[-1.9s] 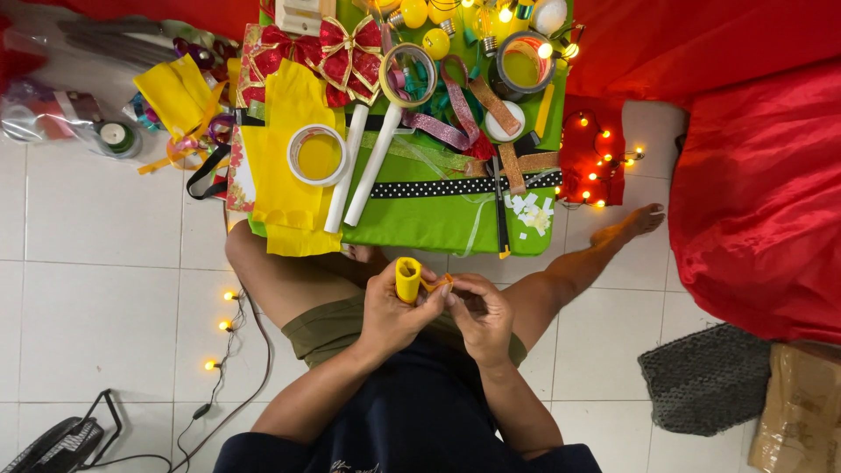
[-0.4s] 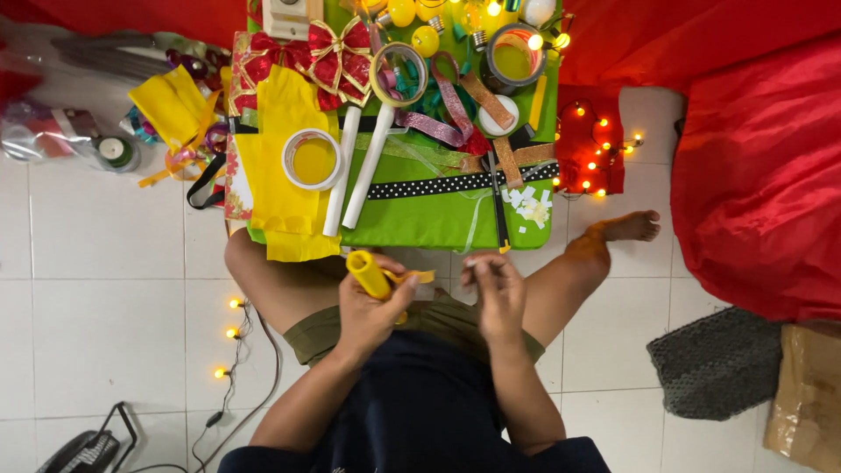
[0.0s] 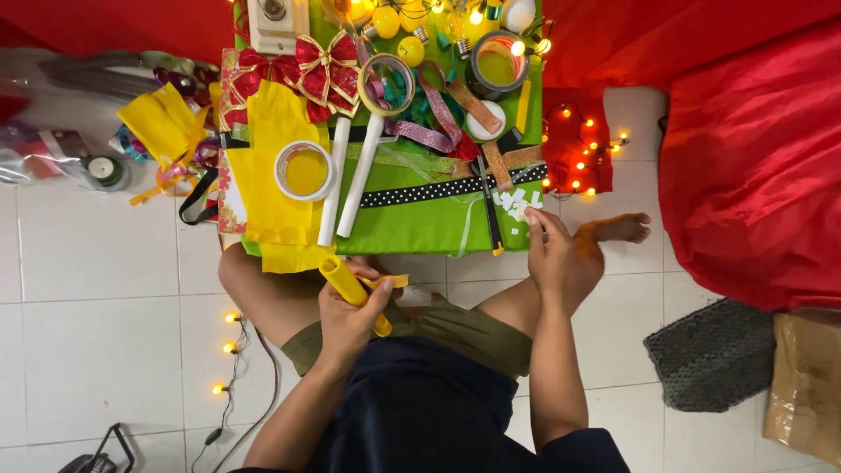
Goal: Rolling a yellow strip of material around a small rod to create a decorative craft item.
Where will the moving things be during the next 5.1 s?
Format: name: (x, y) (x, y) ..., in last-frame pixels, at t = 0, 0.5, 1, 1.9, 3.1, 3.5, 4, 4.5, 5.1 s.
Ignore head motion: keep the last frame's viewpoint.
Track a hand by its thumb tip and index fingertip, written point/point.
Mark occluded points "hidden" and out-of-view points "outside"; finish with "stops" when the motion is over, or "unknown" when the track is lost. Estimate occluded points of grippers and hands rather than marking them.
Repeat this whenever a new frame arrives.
yellow rod wrapped with orange ribbon: (355, 294) (371, 284) (395, 285) (425, 299) (423, 290) (422, 297) (425, 304) (426, 303) (435, 287)
left hand: (397, 281)/(380, 277) (402, 269)/(386, 265) (428, 270)/(416, 262) (443, 323)/(439, 279) (436, 289)/(447, 271) (435, 288)/(445, 270) (439, 291)/(448, 275) (444, 292)/(447, 271) (444, 293)/(438, 267)
right hand: (535, 217)/(529, 209) (531, 233)/(526, 234) (438, 288)/(441, 255) (449, 298)/(445, 288) (453, 280)/(451, 285) (476, 273)/(459, 273) (450, 278)/(470, 278) (453, 269)/(475, 244) (450, 269)/(466, 241)

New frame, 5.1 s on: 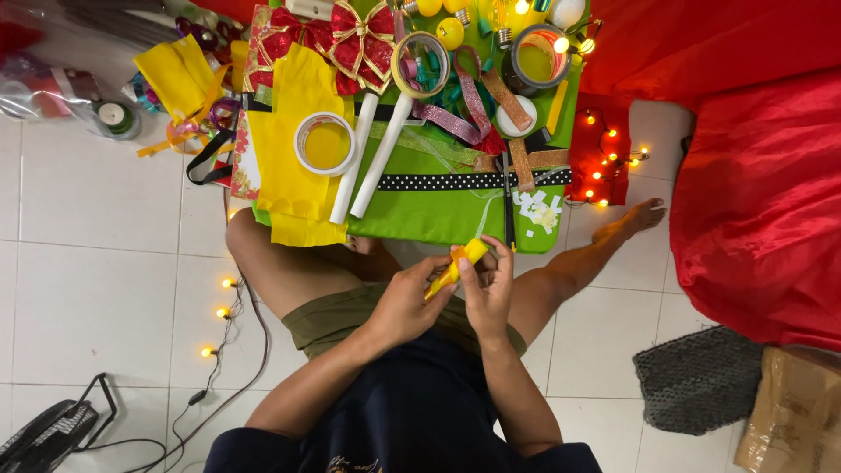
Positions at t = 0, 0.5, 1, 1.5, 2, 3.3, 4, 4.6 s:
yellow rod wrapped with orange ribbon: (444, 279) (446, 278) (447, 277) (425, 281) (420, 275) (410, 254) (440, 235) (415, 247)
left hand: (453, 286)/(449, 259) (455, 287)/(451, 258) (456, 285)/(452, 256) (444, 272)/(449, 256) (439, 269)/(444, 252) (440, 262)/(453, 251) (432, 236)/(431, 208) (402, 243)/(417, 222)
right hand: (462, 263)/(481, 237) (466, 261)/(482, 236) (466, 260)/(482, 235) (461, 254)/(476, 229) (475, 250)/(471, 230) (469, 267)/(451, 258) (459, 276)/(437, 280) (433, 290)/(412, 284)

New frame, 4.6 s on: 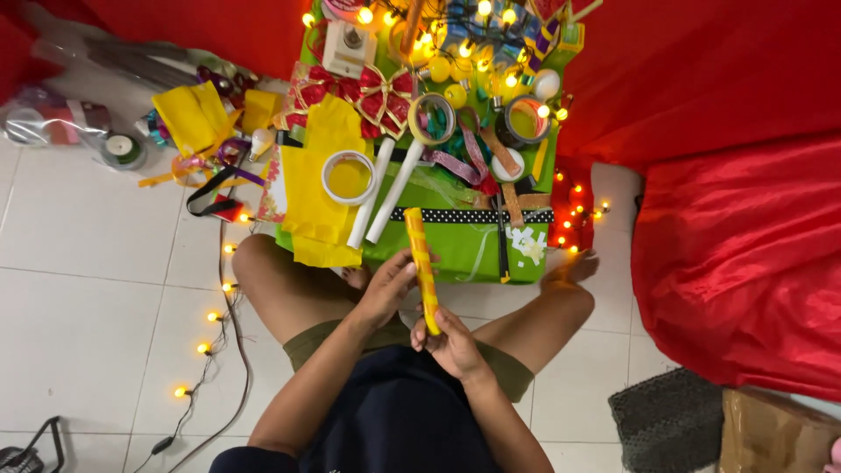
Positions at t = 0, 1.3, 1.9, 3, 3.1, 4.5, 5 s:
yellow rod wrapped with orange ribbon: (423, 271) (399, 240) (408, 213) (397, 218) (398, 219) (394, 286) (407, 280)
thin translucent white ribbon: (436, 188) (436, 188) (436, 188) (449, 189) (462, 188) (440, 274) (448, 276)
left hand: (416, 264)/(428, 247) (409, 241)/(413, 229) (414, 210)/(418, 200) (404, 215)/(409, 206) (405, 215)/(411, 207) (420, 289)/(408, 275) (441, 291)/(423, 272)
right hand: (437, 312)/(417, 308) (448, 303)/(424, 294) (450, 202)/(446, 187) (469, 208)/(459, 189) (493, 202)/(483, 175) (436, 295)/(434, 299) (438, 299)/(447, 312)

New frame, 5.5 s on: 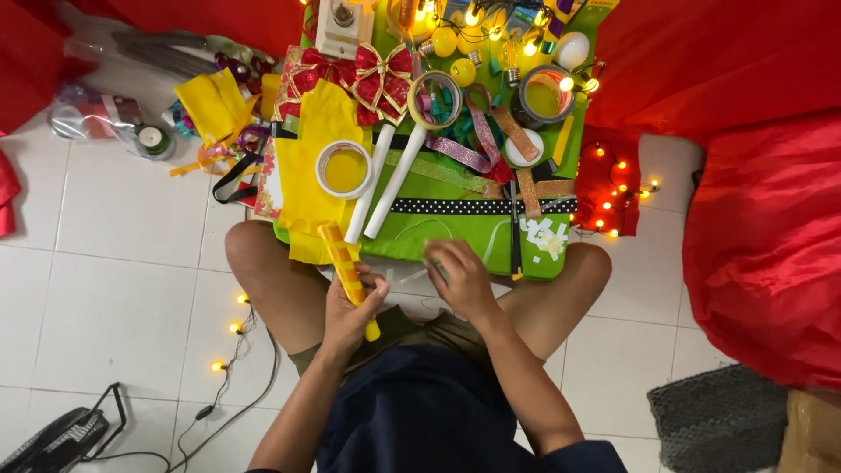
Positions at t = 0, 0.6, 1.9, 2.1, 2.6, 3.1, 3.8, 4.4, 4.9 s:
yellow rod wrapped with orange ribbon: (350, 281) (330, 287) (371, 242) (397, 257) (420, 279) (419, 280) (422, 264) (392, 305) (375, 300)
thin translucent white ribbon: (413, 276) (418, 268) (448, 272) (433, 278) (437, 260) (437, 254) (419, 257) (419, 266) (409, 259)
left hand: (388, 288)/(369, 269) (365, 310)/(349, 282) (406, 269)/(381, 241) (404, 283)/(410, 269) (421, 298)/(422, 283) (425, 297)/(415, 271) (426, 272)/(421, 248) (398, 281)/(384, 237) (358, 266)/(367, 219)
right hand: (424, 261)/(425, 254) (461, 214)/(459, 209) (506, 255)/(509, 244) (460, 270)/(460, 265) (441, 257)/(444, 255) (437, 254)/(443, 233) (426, 260)/(435, 243) (439, 272)/(439, 260) (441, 268)/(444, 267)

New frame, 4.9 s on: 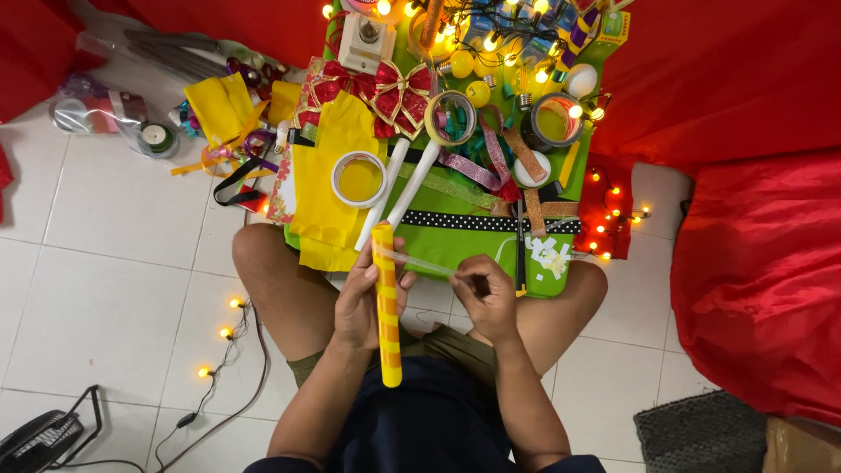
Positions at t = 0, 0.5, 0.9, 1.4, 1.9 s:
yellow rod wrapped with orange ribbon: (388, 304) (395, 294) (399, 289) (423, 296) (424, 280)
thin translucent white ribbon: (423, 265) (409, 256) (400, 250) (421, 261) (424, 261)
left hand: (374, 269)/(384, 223) (382, 260)/(383, 218) (385, 256)/(378, 217) (425, 281)/(405, 239) (426, 277)/(405, 239)
right hand: (452, 276)/(455, 275) (423, 278)/(424, 276) (427, 285)/(423, 270) (418, 312)/(442, 258) (423, 301)/(431, 266)

